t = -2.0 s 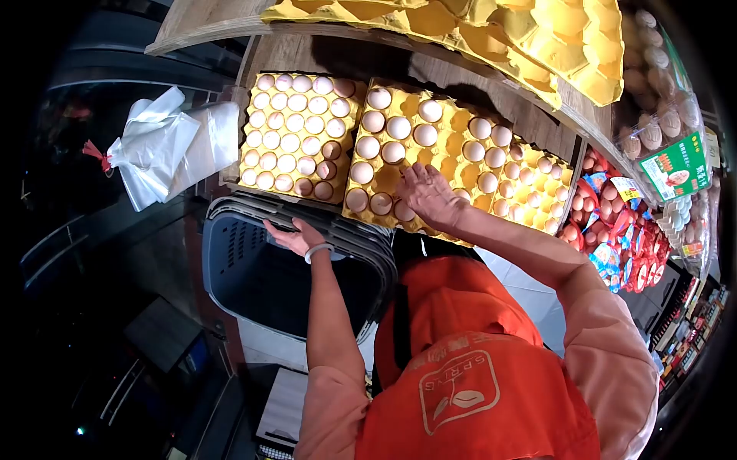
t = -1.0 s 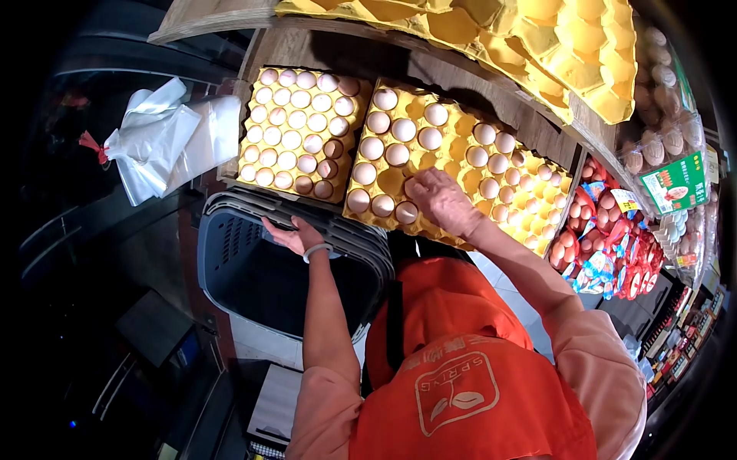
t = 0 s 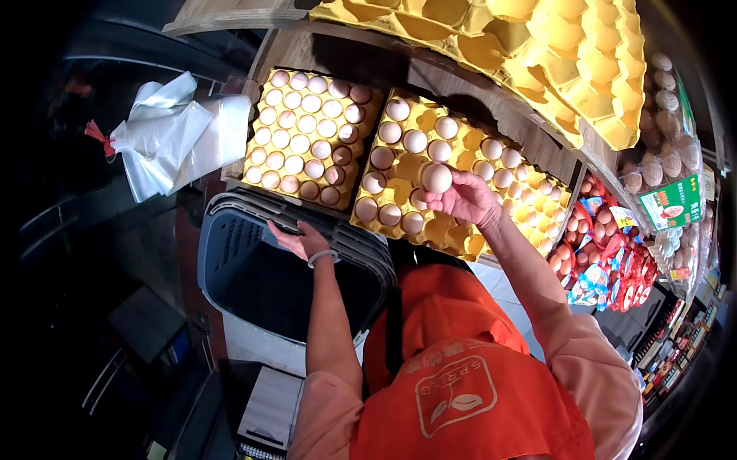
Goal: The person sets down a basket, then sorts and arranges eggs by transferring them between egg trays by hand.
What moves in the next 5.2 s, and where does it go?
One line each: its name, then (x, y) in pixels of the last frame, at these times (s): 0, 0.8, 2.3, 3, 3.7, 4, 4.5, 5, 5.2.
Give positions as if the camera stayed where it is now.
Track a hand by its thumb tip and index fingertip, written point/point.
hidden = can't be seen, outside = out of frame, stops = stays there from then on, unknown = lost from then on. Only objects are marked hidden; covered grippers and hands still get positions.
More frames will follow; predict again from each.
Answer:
empty yellow egg tray: (536, 46) (536, 46) (536, 46) outside hidden outside outside stops
pale egg: (436, 178) (406, 167) stops
left hand: (300, 223)/(268, 221) (299, 225)/(267, 223) (381, 223)/(339, 207) (399, 447)/(365, 281) (186, 18)/(177, 10) (222, 16)/(197, 20) (243, 40)/(205, 37) (374, 172)/(363, 160) (385, 170)/(364, 156)
right hand: (453, 172)/(430, 164) (421, 187)/(414, 157) (569, 231)/(577, 197) (613, 268)/(580, 252) (537, 289)/(541, 272) (521, 303)/(522, 288) (517, 300)/(521, 289) (503, 237)/(501, 224) (492, 208)/(490, 202)

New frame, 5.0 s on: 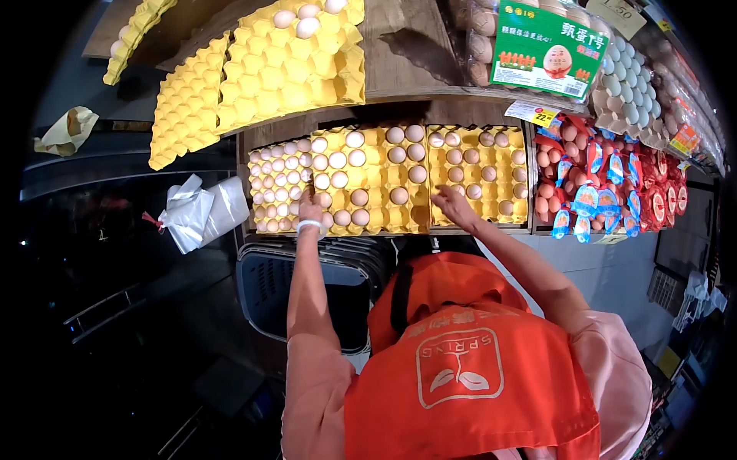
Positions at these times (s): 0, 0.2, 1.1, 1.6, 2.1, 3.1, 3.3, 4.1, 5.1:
yellow tray partly filled with pale eggs: (370, 181) (369, 179) (330, 268) (342, 284) (356, 278) stops
pale egg: (359, 198) (359, 198) (300, 272) (326, 292) (340, 284) (343, 289) stops
pale egg: (340, 179) (340, 179) (289, 286) (318, 309) (331, 299) stops
pale egg: (417, 174) (417, 174) (356, 233) (359, 245) (349, 238) (372, 162) (369, 126) hidden hidden
pale egg: (415, 133) (415, 133) (316, 200) (317, 232) (336, 230) (340, 234) (344, 235) (316, 234) (330, 206)
pale egg: (416, 152) (416, 152) (334, 215) (336, 238) (345, 240) (357, 243) (362, 242) hidden (364, 246)
left hand: (317, 193)/(312, 188) (328, 188)/(316, 185) (288, 318)/(301, 300) (320, 325)/(331, 307) (328, 315)/(338, 303) stops
right hand: (431, 197)/(436, 189) (417, 179)/(426, 176) (357, 248)/(359, 216) (361, 260)/(357, 239) (367, 257)/(361, 236) (371, 182)/(361, 161) (365, 131)/(355, 123) (330, 242)/(325, 239) (334, 204)/(338, 203)

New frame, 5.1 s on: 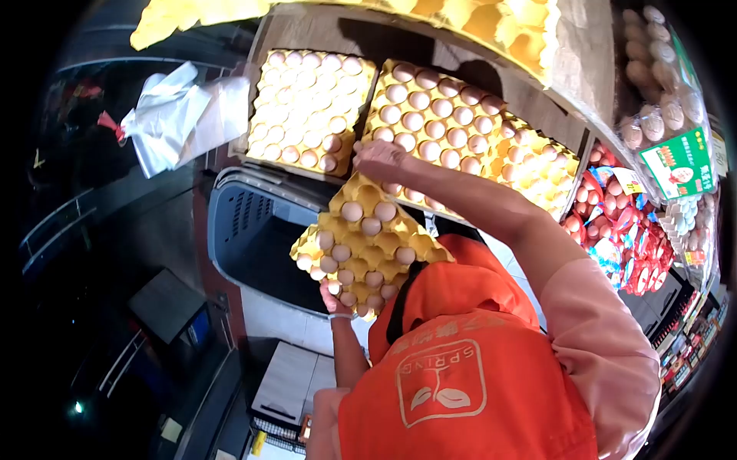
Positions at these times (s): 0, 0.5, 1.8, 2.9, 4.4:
yellow tray partly filled with pale eggs: (366, 246) (360, 250) (355, 254) (425, 143) (422, 139)
pale egg: (341, 252) (334, 258) (336, 259) (414, 162) (410, 160)
pale egg: (328, 263) hidden hidden (398, 130) (394, 127)
pale egg: (366, 155) (384, 148) (384, 148) hidden hidden
left hand: (322, 280)/(335, 267) (321, 287)/(336, 273) (321, 289)/(333, 276) (378, 118)/(351, 110) (468, 253)/(468, 243)
right hand: (367, 152)/(373, 152) (375, 229)/(366, 221) (377, 219)/(379, 206) (492, 155)/(495, 147) (565, 172)/(567, 170)

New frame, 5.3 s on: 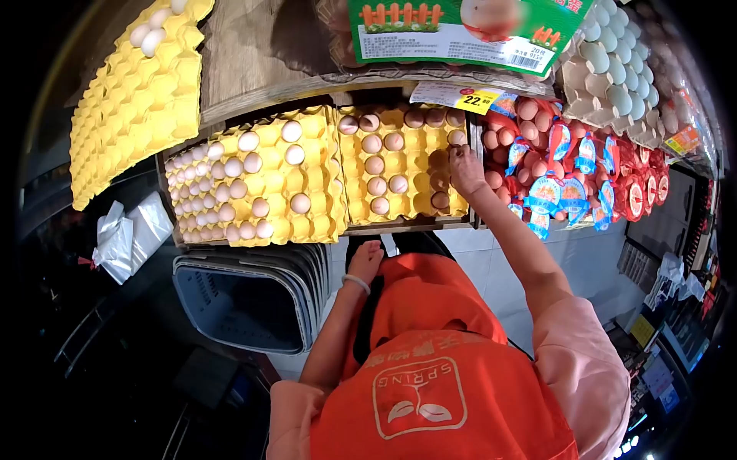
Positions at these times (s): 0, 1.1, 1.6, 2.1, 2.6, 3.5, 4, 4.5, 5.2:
brown egg: (457, 153) (438, 139) stops
brown egg: hidden (457, 174) (419, 139) stops
brown egg: (440, 200) (440, 200) (440, 200) (439, 199) (439, 199) (387, 118) stops
brown egg: (380, 206) (380, 206) (380, 206) (380, 206) (380, 206) (377, 203) (380, 205) (370, 176) (351, 143)
brown egg: (398, 184) (398, 184) (398, 184) (398, 184) (398, 184) (398, 184) (398, 184) (399, 182) (396, 161)
left hand: (380, 251)/(377, 243) (372, 259)/(369, 252) (370, 262)/(368, 255) (365, 263)/(363, 256) (363, 262)/(361, 255) (385, 212)/(380, 196) (376, 211)/(376, 198) (377, 183)/(363, 170) (353, 152)/(344, 133)
right hand: (456, 165)/(457, 151) (462, 184)/(460, 171) (427, 148)/(424, 133) (445, 203)/(441, 193) (445, 207)/(441, 199) (385, 123)/(382, 113) (407, 186)/(401, 171) (403, 192)/(401, 180) (381, 197)/(375, 182)

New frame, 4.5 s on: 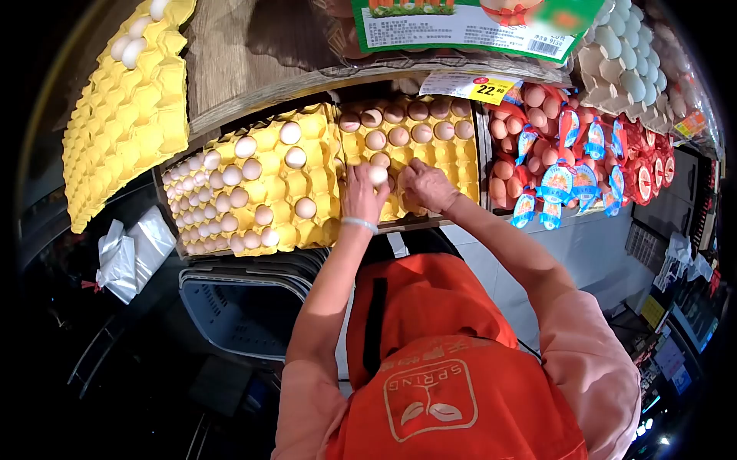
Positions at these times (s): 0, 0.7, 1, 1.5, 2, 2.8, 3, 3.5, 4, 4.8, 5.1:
yellow tray partly filled with brown eggs: (409, 158) (409, 158) (409, 158) (409, 158) (409, 158) (411, 157) (418, 157) (438, 174) (439, 180) (419, 208) (325, 189)
brown egg: (444, 131) (444, 131) (444, 131) (444, 131) (444, 131) (423, 130) (425, 125) (441, 139) (442, 149) (444, 195) (323, 172)
brown egg: (421, 133) (421, 133) (421, 133) (421, 133) (421, 133) (400, 134) (401, 129) (414, 147) (418, 156) (412, 197) (291, 180)
brown egg: (395, 114) (395, 114) (395, 114) (395, 114) (395, 114) (394, 112) (392, 110) (402, 130) (408, 136) (400, 167) (276, 152)
brown egg: (377, 175) (353, 141) (354, 143) (354, 143) (354, 143) (357, 143) (358, 138) (370, 161) (372, 168) (354, 197) (252, 190)
brown egg: (407, 178) (402, 157) (402, 157) (402, 157) (402, 157) (406, 155) (408, 151) (424, 168) (425, 178) (414, 233) (302, 212)
brown egg: (383, 182) (382, 181) (376, 177) (365, 170) (354, 163) (365, 164) (368, 156) (382, 176) (381, 187) (366, 222) (268, 212)
left hand: (384, 182)/(369, 169) (356, 150)/(345, 130) (375, 168)/(371, 151) (384, 172)/(379, 149) (392, 257)/(389, 241) (377, 215)/(376, 217) (379, 223)/(376, 220) (395, 247)/(389, 249) (391, 228)/(397, 223) (356, 294)/(356, 281) (270, 272)/(266, 263)
right hand: (412, 188)/(408, 176) (389, 195)/(382, 180) (390, 193)/(383, 178) (420, 175)/(422, 151) (361, 176)/(353, 163) (450, 100)/(460, 98) (451, 91)/(454, 86) (481, 94)/(484, 89) (475, 107)/(484, 112) (500, 144)/(502, 136) (372, 106)/(385, 89)

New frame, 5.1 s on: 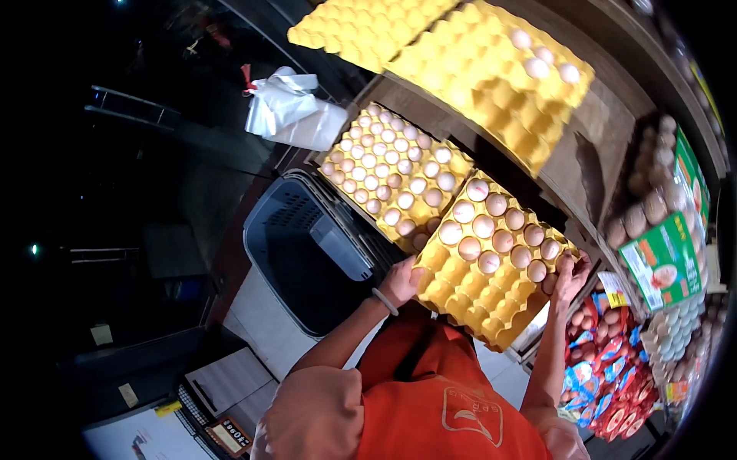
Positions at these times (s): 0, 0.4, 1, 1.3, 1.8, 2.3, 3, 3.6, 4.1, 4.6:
yellow tray partly filled with brown eggs: (493, 260) (462, 231) (460, 248) stops
yellow tray full of eggs: (375, 161) (375, 161) (380, 161) (378, 158) (379, 160) (375, 155) (360, 141) (332, 160) (364, 244) (510, 328)
brown egg: (521, 256) (475, 217) hidden hidden hidden hidden hidden hidden hidden hidden
brown egg: (503, 240) (460, 204) hidden hidden hidden hidden hidden hidden hidden hidden
brown egg: (515, 219) (472, 185) hidden hidden hidden hidden hidden hidden hidden hidden
brown egg: (464, 212) (438, 186) hidden hidden hidden hidden hidden hidden hidden hidden
brown egg: (488, 262) (454, 226) hidden hidden hidden hidden hidden hidden hidden hidden
brown egg: (450, 232) (423, 201) hidden hidden hidden hidden hidden hidden hidden hidden
left hand: (423, 268)/(421, 259) (394, 227)/(392, 217) (334, 164)/(325, 162) (332, 160)/(327, 161) (329, 157)/(331, 160) (327, 151)/(328, 156) (309, 146)/(322, 145) (271, 174)/(287, 170) (267, 254)/(286, 248) (416, 317)/(430, 302)
right hand: (570, 254)/(579, 251) (531, 224)/(539, 228) (419, 138)/(432, 130) (410, 130)/(434, 137) (411, 133)/(429, 141) (409, 126)/(428, 134) (390, 99)/(399, 104) (369, 109)/(394, 127) (422, 214)/(442, 222) (576, 348)/(572, 345)

